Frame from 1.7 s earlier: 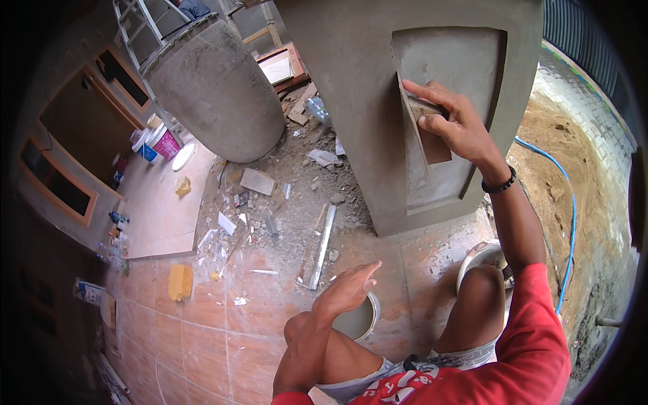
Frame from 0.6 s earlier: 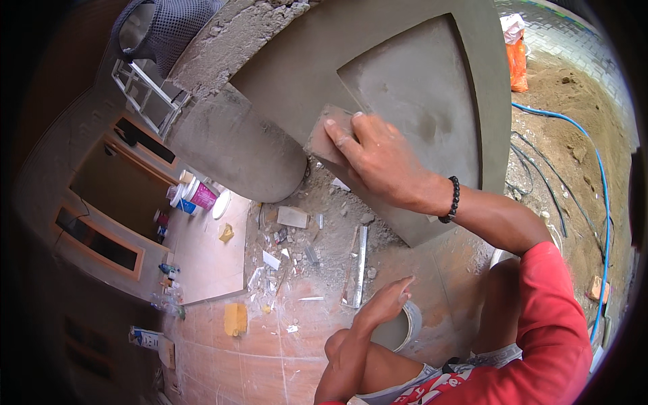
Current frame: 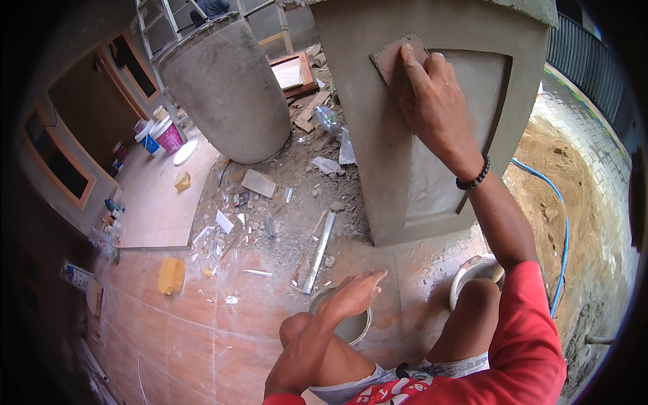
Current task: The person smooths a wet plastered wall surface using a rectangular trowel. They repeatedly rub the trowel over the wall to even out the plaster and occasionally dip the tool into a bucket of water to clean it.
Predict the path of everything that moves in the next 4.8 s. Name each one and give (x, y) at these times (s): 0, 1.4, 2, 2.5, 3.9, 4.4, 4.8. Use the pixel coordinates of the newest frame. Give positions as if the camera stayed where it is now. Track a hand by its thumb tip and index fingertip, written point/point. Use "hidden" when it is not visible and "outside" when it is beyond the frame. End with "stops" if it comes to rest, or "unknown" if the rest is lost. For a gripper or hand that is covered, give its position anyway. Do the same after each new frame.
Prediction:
rectangular wooden trowel: (407, 81) (359, 304) (342, 308) (385, 282) (447, 79) (469, 125) (459, 52)
left hand: (377, 289)/(381, 273) (273, 271)/(262, 251) (266, 283)/(258, 265) (282, 260)/(276, 244) (309, 247)/(307, 232) (315, 248)/(312, 234) (325, 247)/(323, 234)
right hand: (410, 96)/(402, 57) (340, 309)/(329, 302) (335, 310)/(326, 309) (387, 271)/(371, 265) (454, 82)/(438, 66) (488, 116)/(476, 95) (466, 74)/(445, 55)

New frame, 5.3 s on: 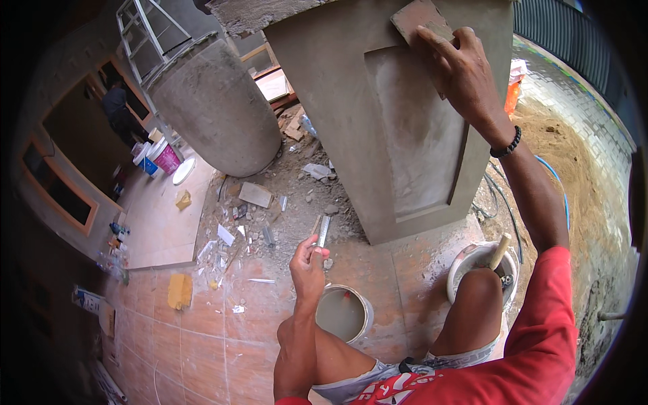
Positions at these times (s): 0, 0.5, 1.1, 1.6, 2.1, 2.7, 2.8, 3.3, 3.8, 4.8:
rectangular wooden trowel: (432, 40) (468, 54) (452, 103) (488, 64) (499, 86) (488, 168) (487, 166) (465, 163) (458, 91) (452, 111)
left hand: (319, 250)/(317, 236) (320, 250)/(318, 236) (324, 250)/(323, 237) (333, 256)/(333, 241) (337, 262)/(337, 248) (358, 255)/(358, 238) (387, 234)/(385, 212) (476, 149)/(461, 123) (463, 80)/(448, 48) (455, 101)/(444, 69)
right hand: (432, 53)/(416, 34) (461, 60)/(458, 33) (475, 103)/(474, 81) (493, 74)/(488, 42) (504, 97)/(497, 69) (499, 170)/(493, 141) (502, 165)/(486, 142) (469, 180)/(449, 170) (462, 207)/(451, 204) (459, 223)/(451, 219)

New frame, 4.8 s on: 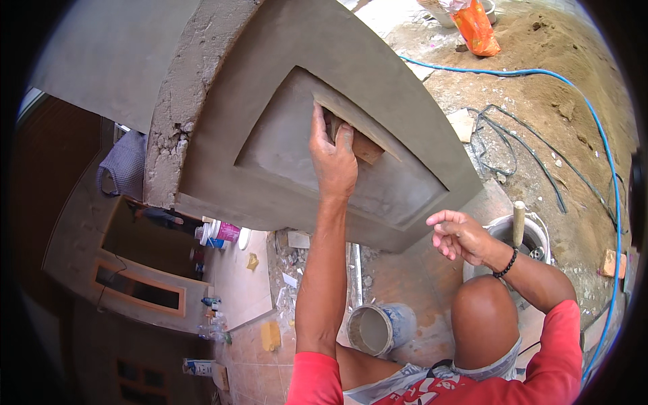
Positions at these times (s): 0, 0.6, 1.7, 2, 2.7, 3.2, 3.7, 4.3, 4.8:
rectangular wooden trowel: (355, 134) (408, 160) (434, 192) (438, 191) (415, 167) (406, 231) (470, 219) (480, 163) (454, 219)
left hand: (349, 125)/(326, 96) (406, 156)/(384, 130) (433, 197)/(425, 185) (437, 194)/(428, 184) (411, 163)/(401, 153) (387, 240)/(375, 208) (440, 249)/(434, 232) (419, 253)/(415, 242) (371, 271)/(371, 251)
right hand: (437, 227)/(430, 224) (455, 234)/(447, 230) unknown

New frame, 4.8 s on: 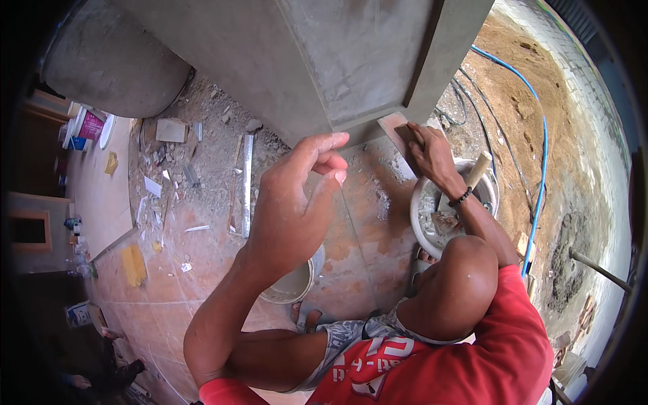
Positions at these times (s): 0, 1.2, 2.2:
rectangular wooden trowel: (404, 140) (398, 135) (347, 166)
left hand: (334, 177)/(338, 141) (298, 279)/(296, 246) (301, 320)/(308, 289)
right hand: (417, 145)/(412, 124) (407, 140)/(403, 120) (351, 167)/(365, 149)

